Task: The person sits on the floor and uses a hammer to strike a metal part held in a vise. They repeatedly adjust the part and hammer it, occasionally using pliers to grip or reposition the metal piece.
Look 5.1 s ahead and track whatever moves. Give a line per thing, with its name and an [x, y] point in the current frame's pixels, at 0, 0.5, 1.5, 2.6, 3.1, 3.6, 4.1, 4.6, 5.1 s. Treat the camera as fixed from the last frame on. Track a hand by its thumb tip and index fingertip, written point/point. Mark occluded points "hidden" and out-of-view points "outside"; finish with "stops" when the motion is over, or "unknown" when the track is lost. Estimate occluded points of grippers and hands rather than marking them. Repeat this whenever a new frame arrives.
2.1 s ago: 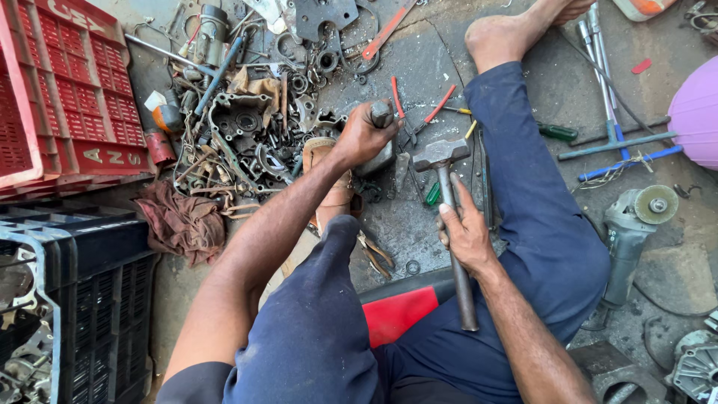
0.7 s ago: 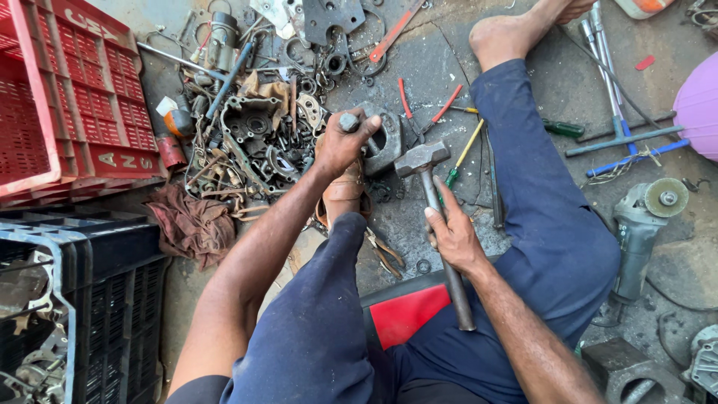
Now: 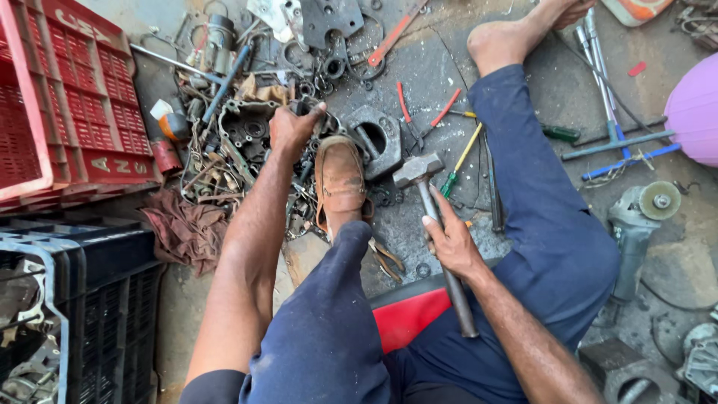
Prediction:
steel-handled sledge hammer: [433, 215] [433, 217] [449, 225] [469, 221] [467, 218] [469, 218] [471, 214] [467, 219] [464, 222]
steel chisel: [298, 110] [300, 117] [262, 134] [263, 221] [295, 210] [305, 200] [310, 201] [307, 194] [359, 198]
broken aluminium casing piece: [334, 123] [344, 134] [320, 129] [301, 207] [304, 203] [319, 208] [374, 213] [398, 220] [398, 220]
left hand: [322, 108]/[305, 122] [317, 116]/[301, 121] [279, 126]/[276, 124] [274, 209]/[276, 213] [310, 204]/[306, 211] [319, 200]/[302, 208] [324, 201]/[316, 205] [331, 190]/[328, 200] [387, 196]/[374, 205]
right hand: [424, 221]/[432, 187] [424, 221]/[432, 188] [439, 227]/[449, 193] [463, 211]/[473, 182] [457, 212]/[469, 182] [459, 212]/[471, 183] [463, 208]/[475, 180] [459, 215]/[470, 183] [455, 218]/[468, 186]

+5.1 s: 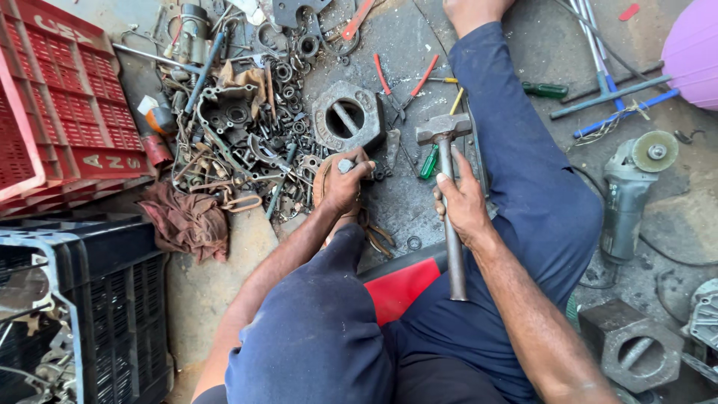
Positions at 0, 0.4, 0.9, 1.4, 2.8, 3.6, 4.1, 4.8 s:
steel-handled sledge hammer: [448, 182] [445, 183] [429, 184] [398, 197] [441, 170] [404, 183] [455, 191] [406, 182]
steel chisel: [346, 167] [354, 168] [371, 182] hidden [382, 170] [390, 172] [395, 172] [393, 165]
left hand: [373, 164]/[361, 174] [378, 164]/[366, 172] [390, 177]/[381, 173] [392, 171]/[382, 169] [393, 165]/[386, 156] [397, 173]/[392, 164] [402, 178]/[394, 157] [398, 164]/[394, 155]
right hand: [438, 178]/[451, 147] [435, 180]/[447, 149] [422, 196]/[431, 153] [409, 218]/[416, 195] [438, 199]/[437, 178] [412, 201]/[433, 190] [419, 203]/[441, 195] [410, 196]/[428, 186]

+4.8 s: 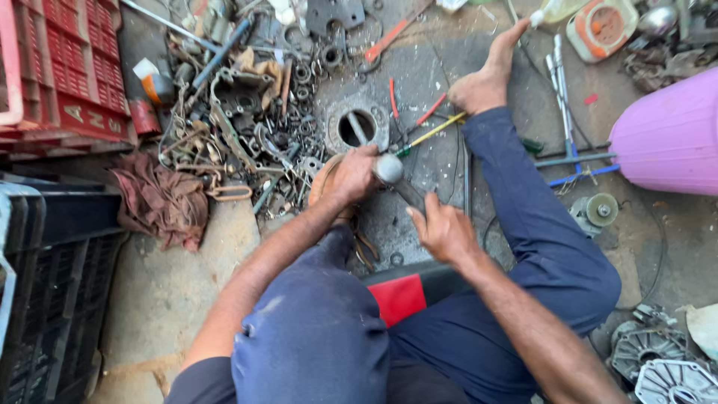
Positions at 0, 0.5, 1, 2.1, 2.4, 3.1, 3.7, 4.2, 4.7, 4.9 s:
steel-handled sledge hammer: [411, 195] [467, 199] [577, 163] [435, 204] [432, 206] [432, 207] [431, 208] [456, 184] [409, 215] [523, 151]
steel chisel: [383, 179] [383, 174] [381, 174] [351, 206] [352, 168] [354, 169] [359, 173] [370, 173] [368, 180] [368, 183]
left hand: [388, 180]/[385, 170] [389, 183]/[385, 170] [389, 180]/[384, 174] [366, 215]/[360, 199] [367, 178]/[355, 160] [366, 181]/[357, 164] [367, 187]/[363, 169] [382, 177]/[371, 167] [369, 193]/[367, 179] [372, 193]/[367, 180]
right hand: [413, 208]/[428, 203] [423, 206]/[435, 202] [498, 200]/[491, 185] [429, 201]/[428, 216] [422, 203]/[423, 218] [424, 204]/[422, 218] [422, 206]/[422, 220] [456, 205]/[449, 214] [406, 217]/[411, 226] [505, 184]/[487, 208]

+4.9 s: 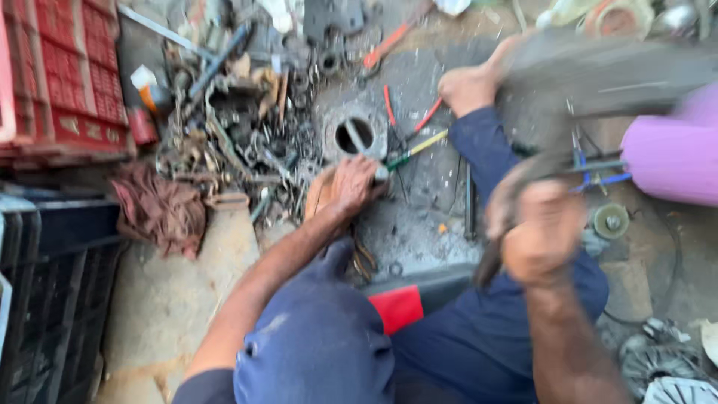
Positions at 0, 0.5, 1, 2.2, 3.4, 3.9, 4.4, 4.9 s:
steel-handled sledge hammer: [550, 151] [446, 201] [433, 214] [437, 216] [436, 214] [435, 224] stops
steel chisel: [380, 174] [374, 170] [409, 205] [418, 208] [415, 204] [416, 216] [409, 212] [414, 210]
broken aluminium casing piece: hidden hidden [360, 181] [360, 181] [330, 91] [329, 93] [301, 64] [312, 111]
left hand: [385, 184]/[380, 171] [387, 186]/[376, 175] [403, 215]/[409, 212] [312, 181]/[309, 163] [296, 118]/[296, 98] [291, 113]/[298, 89] [258, 117]/[263, 79] [309, 156]/[309, 135]
right hand: [528, 186]/[507, 209] [441, 204]/[435, 219] [414, 231]/[415, 225] [417, 222]/[418, 220] [419, 221]/[419, 220] [415, 220]/[416, 222] [413, 231]/[413, 235] [418, 222]/[416, 223]

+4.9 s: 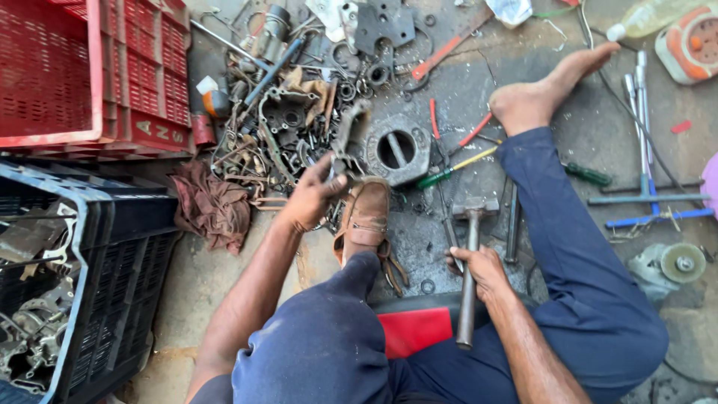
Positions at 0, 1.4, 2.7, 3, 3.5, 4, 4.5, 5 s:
steel-handled sledge hammer: [471, 252] [466, 252] [466, 254] [462, 254] [470, 252] [458, 283] stops
steel chisel: [451, 236] [446, 234] [448, 236] [445, 236] [471, 254] [505, 277] stops
broken aluminium casing piece: [351, 137] [357, 166] [359, 157] [368, 161] [389, 171] [431, 173] [500, 251] [524, 266]
left hand: [348, 176]/[351, 155] [349, 204]/[367, 186] [353, 192]/[363, 169] [357, 196]/[368, 178] [361, 199]/[359, 181] [365, 192]/[373, 188] [449, 261]/[448, 241] [472, 281]/[483, 265]
right hand: [454, 248]/[452, 249] [453, 251]/[454, 249] [453, 251]/[455, 251] [448, 250]/[446, 251] [444, 264]/[462, 253] [703, 362]/[702, 362] outside outside

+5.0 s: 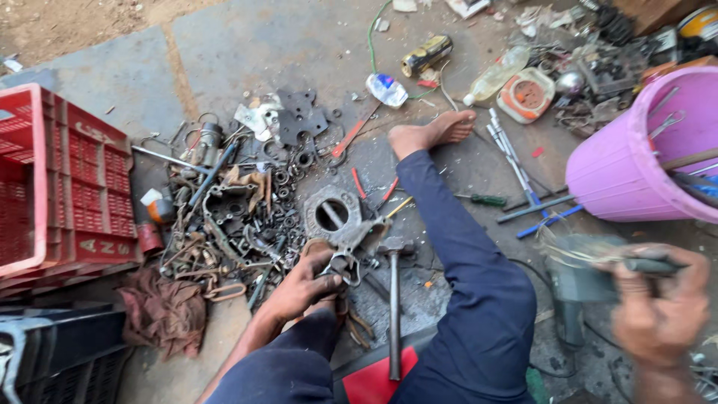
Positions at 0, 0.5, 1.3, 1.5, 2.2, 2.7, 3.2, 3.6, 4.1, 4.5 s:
broken aluminium casing piece: [352, 247] [302, 256] [299, 255] [296, 258] [308, 263] [304, 260] [306, 277] [304, 277] [299, 265] [304, 275]
block magnet with wire loop and handle: [589, 267] [341, 216] [323, 231] [317, 234] [351, 229] [354, 230] [361, 233] [360, 236] [343, 229] [333, 235]
left hand: [341, 280]/[349, 264] [290, 286]/[302, 263] [290, 287]/[298, 266] [286, 287]/[298, 262] [287, 302]/[293, 272] [286, 304]/[294, 272] [284, 318]/[302, 280] [285, 309]/[301, 276] [280, 314]/[295, 284] [279, 315]/[301, 284]
right hand: [615, 260]/[635, 257] [354, 217]/[364, 204] [339, 237]/[350, 224] [325, 248]/[336, 238] [383, 205]/[382, 199] [388, 205]/[387, 199] [389, 204]/[384, 197] [395, 205]/[391, 196] [378, 201]/[377, 195] [359, 201]/[357, 197]

